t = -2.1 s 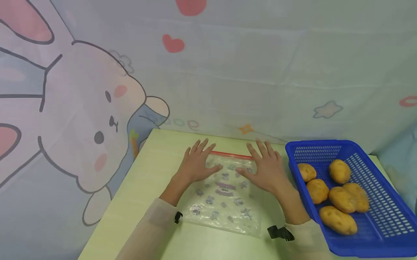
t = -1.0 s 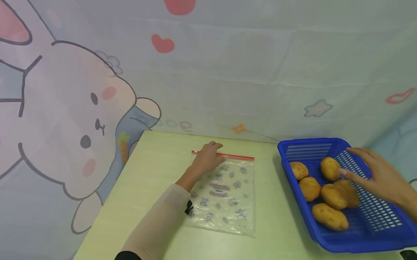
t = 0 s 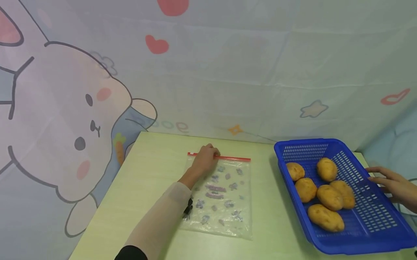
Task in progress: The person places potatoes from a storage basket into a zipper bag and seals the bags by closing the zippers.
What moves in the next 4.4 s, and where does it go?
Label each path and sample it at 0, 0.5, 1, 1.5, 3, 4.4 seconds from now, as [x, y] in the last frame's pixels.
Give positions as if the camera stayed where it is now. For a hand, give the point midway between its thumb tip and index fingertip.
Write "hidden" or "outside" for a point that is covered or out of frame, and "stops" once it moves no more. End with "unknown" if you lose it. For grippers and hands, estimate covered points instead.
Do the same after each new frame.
clear printed zipper bag with red seal: [217, 195] [218, 199] [224, 192] [256, 198] [273, 209] [265, 199]
left hand: [217, 155] [215, 158] [222, 149] [261, 158] [288, 175] [278, 176]

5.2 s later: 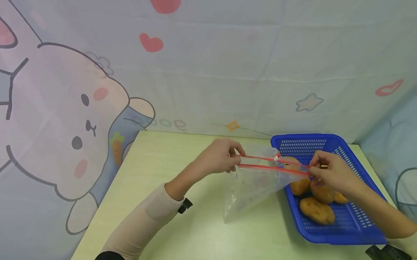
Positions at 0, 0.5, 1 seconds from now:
clear printed zipper bag with red seal: hidden [255, 175] [253, 184]

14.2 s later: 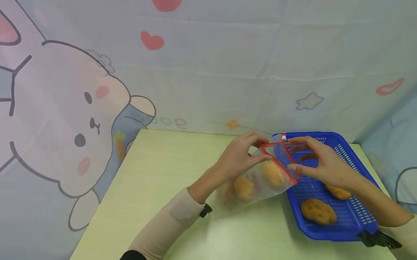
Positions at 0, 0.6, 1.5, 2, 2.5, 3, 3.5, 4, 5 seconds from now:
mottled oblong potato: [338, 189] [338, 189] [333, 188] [327, 177] [300, 158] [289, 162] [276, 172] stops
long spotted potato: [319, 212] [319, 212] [319, 212] [319, 212] [319, 212] [319, 212] [319, 212] [317, 211] [291, 157]
right hand: [284, 153] [317, 170] [322, 181] [318, 172] [295, 155] [282, 158] [297, 169] [304, 203] [284, 156]

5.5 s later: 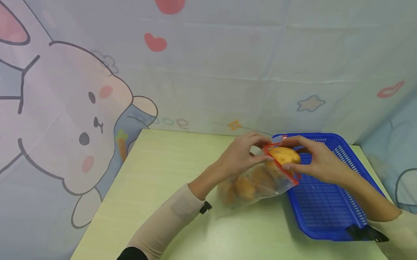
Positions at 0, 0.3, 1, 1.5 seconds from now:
clear printed zipper bag with red seal: [256, 179] [255, 179] [254, 176] [256, 168]
left hand: [267, 151] [265, 149] [261, 147] [239, 137]
right hand: [277, 154] [283, 148] [285, 172] [284, 156]

